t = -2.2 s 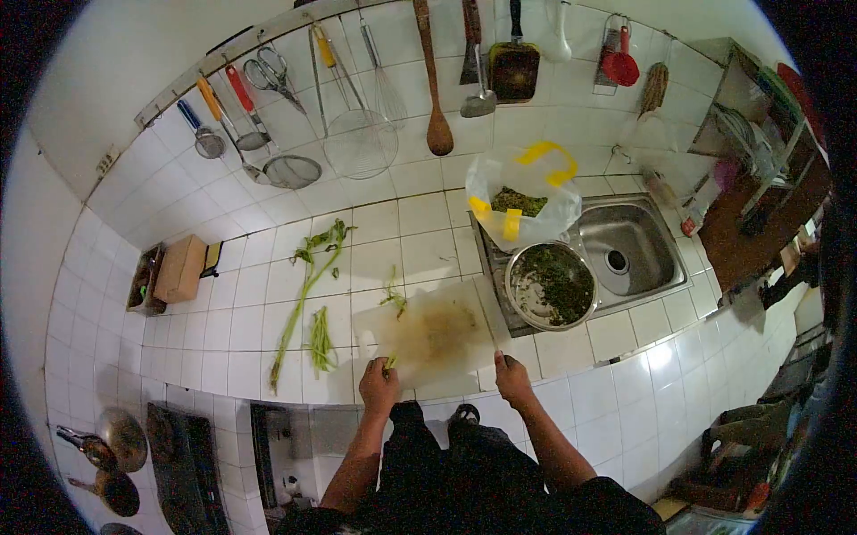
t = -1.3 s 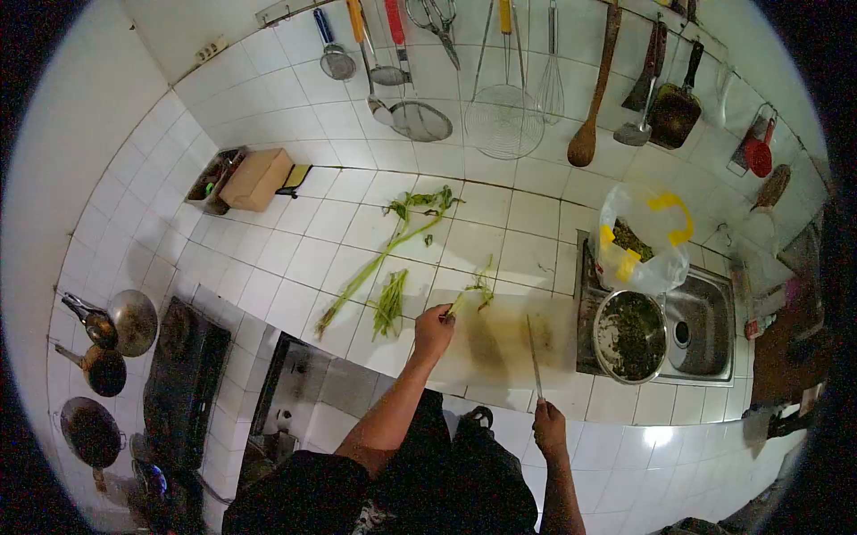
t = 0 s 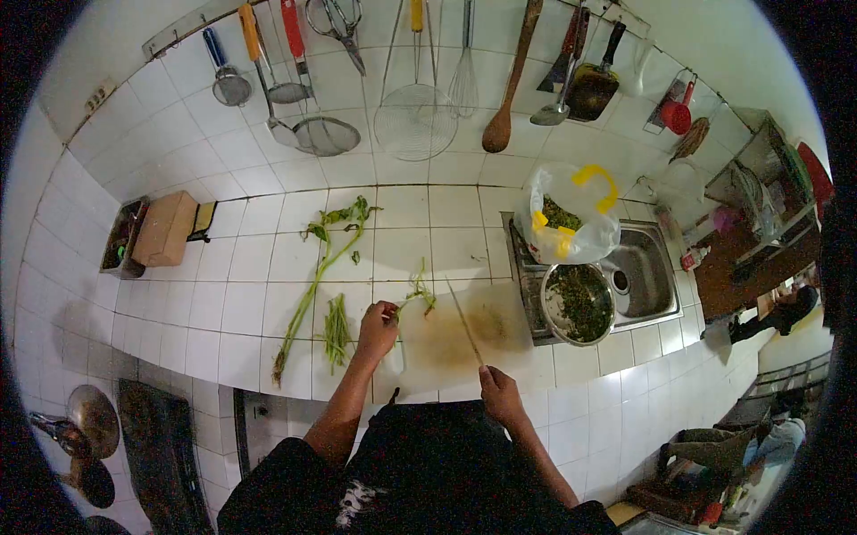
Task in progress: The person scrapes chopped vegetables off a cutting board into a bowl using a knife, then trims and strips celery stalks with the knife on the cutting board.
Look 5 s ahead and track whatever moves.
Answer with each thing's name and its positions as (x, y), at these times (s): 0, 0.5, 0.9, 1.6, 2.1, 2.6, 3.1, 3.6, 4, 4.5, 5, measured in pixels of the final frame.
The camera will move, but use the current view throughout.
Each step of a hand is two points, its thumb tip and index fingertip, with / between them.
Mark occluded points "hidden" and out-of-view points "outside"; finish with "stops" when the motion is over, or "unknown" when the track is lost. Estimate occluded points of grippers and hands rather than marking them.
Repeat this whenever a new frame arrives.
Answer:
large kitchen knife: (470, 337) (475, 314) (475, 314) (474, 310) (469, 318) (458, 325) (458, 324) (445, 317) (453, 318) stops
short celery stalk piece: (398, 310) (433, 302) (448, 301) (452, 298) (446, 303) (441, 314) (441, 311) (436, 313) (440, 315) stops
left hand: (392, 317)/(391, 310) (427, 300)/(440, 307) (445, 303)/(455, 302) (449, 300)/(457, 296) (450, 309)/(455, 302) (442, 328)/(444, 320) (439, 319)/(442, 312) (437, 324)/(437, 315) stops
right hand: (481, 368)/(481, 380) (509, 374)/(498, 399) (518, 372)/(505, 389) (519, 362)/(512, 382) (516, 368)/(510, 389) (504, 371)/(499, 369) (505, 369)/(499, 370) (489, 366)/(488, 370) (494, 364)/(489, 377) (486, 372)/(483, 385) (488, 364)/(483, 382)

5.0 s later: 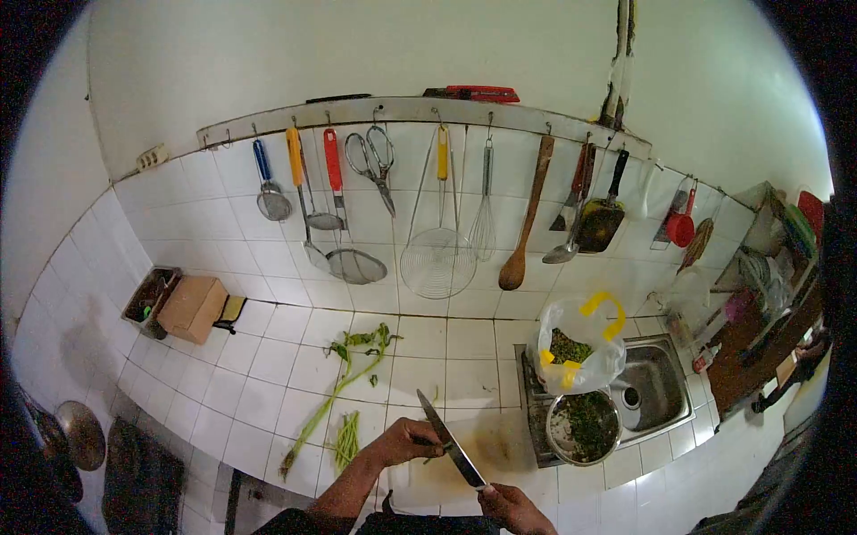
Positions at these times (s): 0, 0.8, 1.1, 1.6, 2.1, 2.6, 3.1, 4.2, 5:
large kitchen knife: (457, 452) (472, 457) (484, 457) (500, 461) (524, 458) (528, 462) (509, 462) (518, 451) (511, 452)
short celery stalk piece: (446, 447) (461, 447) (470, 449) (478, 453) (500, 447) (505, 442) (498, 442) (504, 420) (509, 422)
left hand: (442, 453)/(441, 448) (459, 455)/(461, 452) (467, 454)/(467, 450) (474, 457)/(476, 450) (500, 456)/(498, 448) (501, 454)/(497, 455) (494, 449)/(487, 450) (498, 443)/(495, 437) (500, 439)/(497, 431)
right hand: (485, 487)/(480, 501) (500, 491)/(496, 509) (516, 490)/(511, 508) (533, 491)/(525, 505) (553, 489)/(547, 508) (555, 492)/(550, 510) (539, 496)/(531, 508) (546, 483)/(540, 503) (535, 485)/(531, 503)

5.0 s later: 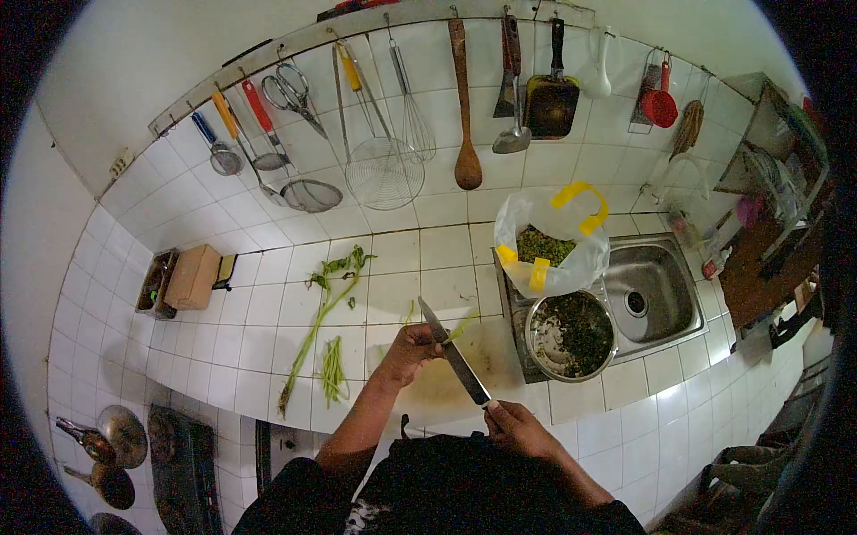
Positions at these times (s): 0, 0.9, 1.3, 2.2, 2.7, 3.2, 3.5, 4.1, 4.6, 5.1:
large kitchen knife: (459, 364) (449, 372) (473, 345) (451, 367) (436, 353) (457, 364) (453, 367) (456, 358) (449, 358) (433, 359)
short celery stalk piece: (458, 329) (435, 337) (433, 344) (431, 359) (430, 367) stops
short celery stalk piece: hidden hidden hidden (377, 356) (396, 332) (389, 354) (390, 349) (422, 332) (416, 339) (405, 345)
left hand: (443, 348)/(443, 339) (431, 354)/(431, 348) (420, 366)/(418, 361) (371, 360)/(369, 352) (394, 329)/(402, 338) (391, 362)/(381, 349) (395, 356)/(390, 351) (414, 334)/(425, 338) (417, 342)/(424, 347) (406, 344)/(409, 355)
right hand: (489, 404)/(489, 425) (478, 403)/(484, 425) (498, 377)/(499, 402) (472, 395)/(474, 411) (460, 385)/(465, 405) (481, 394)/(484, 413) (478, 398)/(481, 416) (487, 399)/(489, 419) (488, 401)/(491, 423) (471, 397)/(475, 417)

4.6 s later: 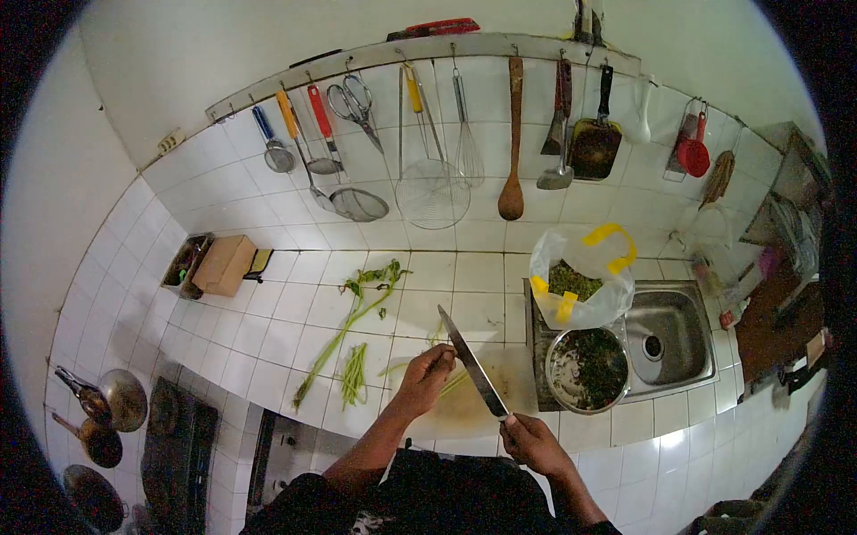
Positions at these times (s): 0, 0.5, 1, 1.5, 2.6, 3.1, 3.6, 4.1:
large kitchen knife: (477, 373) (462, 371) (442, 359) (432, 360) (447, 370) (475, 375) (491, 389) (499, 390)
short celery stalk piece: (449, 352) (439, 357) (434, 349) (434, 353) (447, 363) (470, 361) (478, 364) (486, 359)
left hand: (450, 354)/(455, 360) (438, 355)/(439, 366) (427, 347)/(431, 350) (424, 352)/(426, 358) (435, 364)/(438, 365) (461, 365)/(461, 367) (473, 372)/(472, 374) (480, 369)/(483, 372)
right hand: (507, 417)/(506, 438) (493, 411)/(493, 431) (469, 398)/(469, 428) (447, 403)/(444, 429) (464, 415)/(459, 440) (494, 418)/(490, 440) (512, 431)/(506, 451) (521, 428)/(514, 449)

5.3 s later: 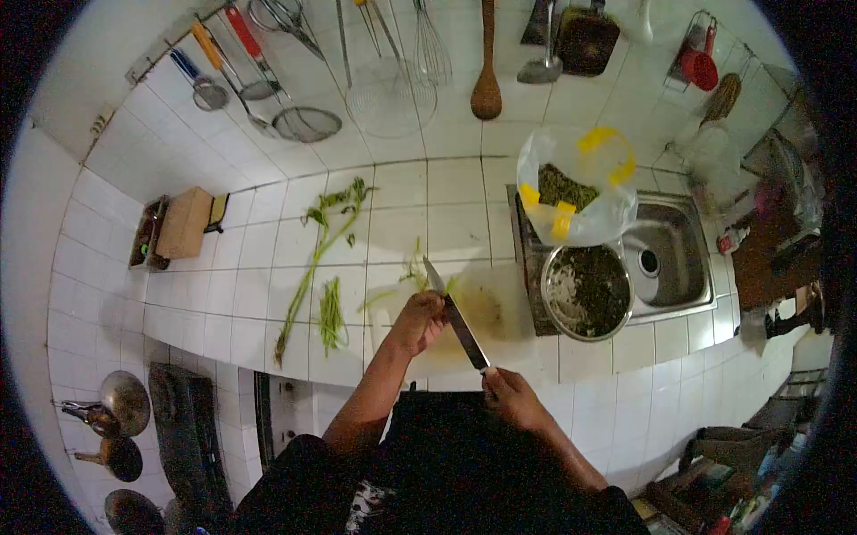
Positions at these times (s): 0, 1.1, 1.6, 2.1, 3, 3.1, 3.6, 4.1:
large kitchen knife: (462, 329) (507, 329) (494, 330) (493, 323) (413, 292) (413, 286) (436, 286) (444, 292)
short celery stalk piece: (450, 288) (444, 313) stops
thin celery stalk: (376, 298) (376, 298) (376, 298) (381, 291) (393, 277) (392, 277) (412, 281) (417, 287)
left hand: (440, 299)/(443, 302) (422, 294)/(423, 292) (438, 310)/(432, 308) (386, 294)/(381, 285) (368, 277)/(376, 281) (372, 273)/(383, 276) (401, 280)/(408, 280) (410, 284)/(415, 288)
right hand: (487, 369)/(486, 393) (528, 366)/(524, 389) (519, 368)/(513, 390) (517, 362)/(515, 386) (446, 321)/(460, 352) (450, 315)/(466, 346) (482, 320)/(495, 344) (494, 321)/(509, 344)

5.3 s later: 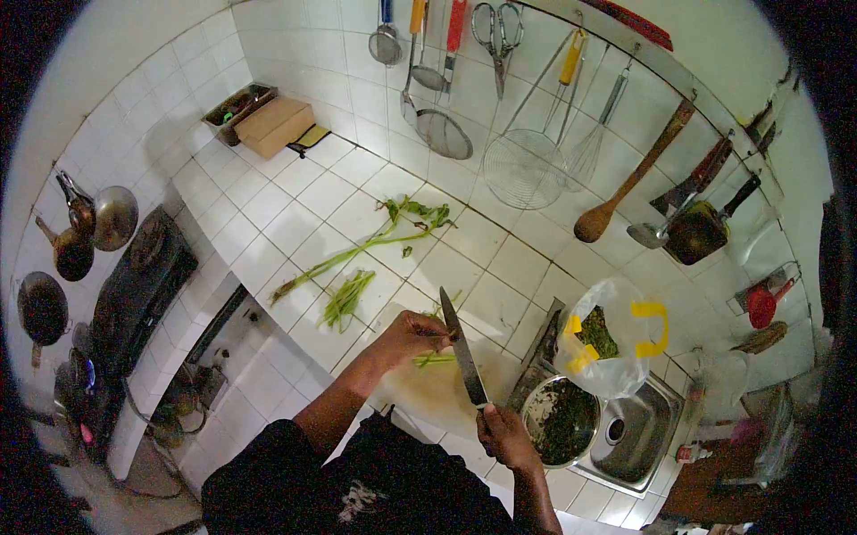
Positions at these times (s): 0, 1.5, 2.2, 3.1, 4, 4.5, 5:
large kitchen knife: (465, 360) (467, 371) (468, 380) (479, 366) (476, 379) (477, 375) (465, 383)
thin celery stalk: (449, 336) (455, 332) (461, 335) (470, 326) (473, 320) (480, 338) (472, 328)
left hand: (446, 345)/(447, 341) (446, 336)/(450, 312) (447, 344)/(450, 343) (453, 340)/(456, 335) (458, 340)/(457, 341) (460, 343)/(464, 339) (457, 344)/(458, 330)
right hand: (486, 406)/(481, 426) (490, 413)/(486, 441) (491, 424)/(484, 454) (497, 411)/(489, 439) (491, 421)/(487, 441) (487, 423)/(479, 444) (476, 423)/(465, 445)

